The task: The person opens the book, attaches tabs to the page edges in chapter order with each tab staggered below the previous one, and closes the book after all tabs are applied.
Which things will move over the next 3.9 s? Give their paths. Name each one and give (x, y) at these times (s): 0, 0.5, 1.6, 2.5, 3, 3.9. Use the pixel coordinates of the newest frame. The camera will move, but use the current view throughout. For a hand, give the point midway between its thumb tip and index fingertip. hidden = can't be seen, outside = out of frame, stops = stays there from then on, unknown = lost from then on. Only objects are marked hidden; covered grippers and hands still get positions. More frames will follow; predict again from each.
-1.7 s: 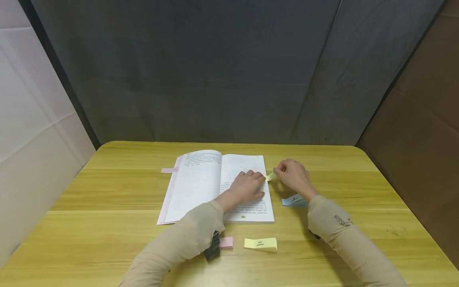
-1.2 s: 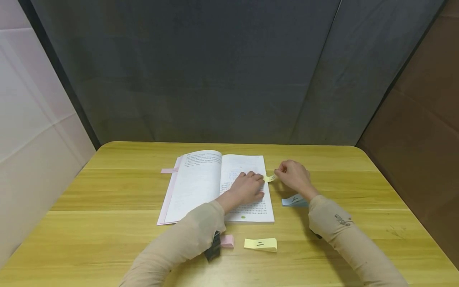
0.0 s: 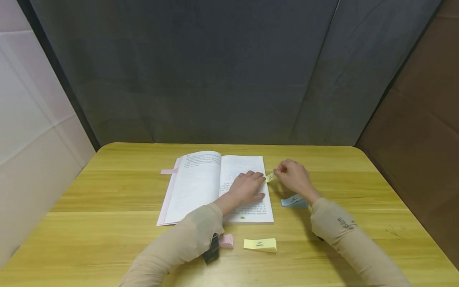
left hand: (255, 185) (256, 188) (255, 189) (245, 194) (229, 216) (223, 214)
right hand: (266, 172) (267, 174) (273, 177) (274, 162) (262, 178) (255, 206)

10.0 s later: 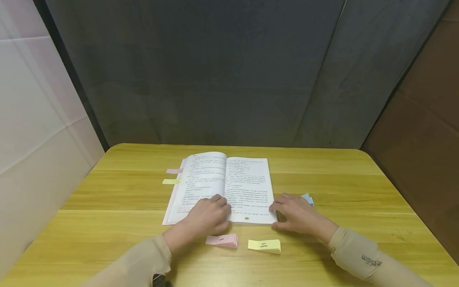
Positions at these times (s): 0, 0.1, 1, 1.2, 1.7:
left hand: (218, 217) (221, 218) (217, 213) (215, 213) (215, 207)

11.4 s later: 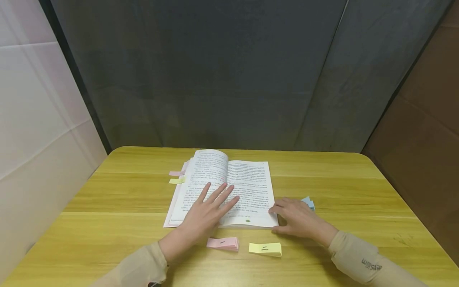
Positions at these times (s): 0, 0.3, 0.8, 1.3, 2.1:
left hand: (218, 206) (214, 215) (218, 220) (220, 216) (217, 207)

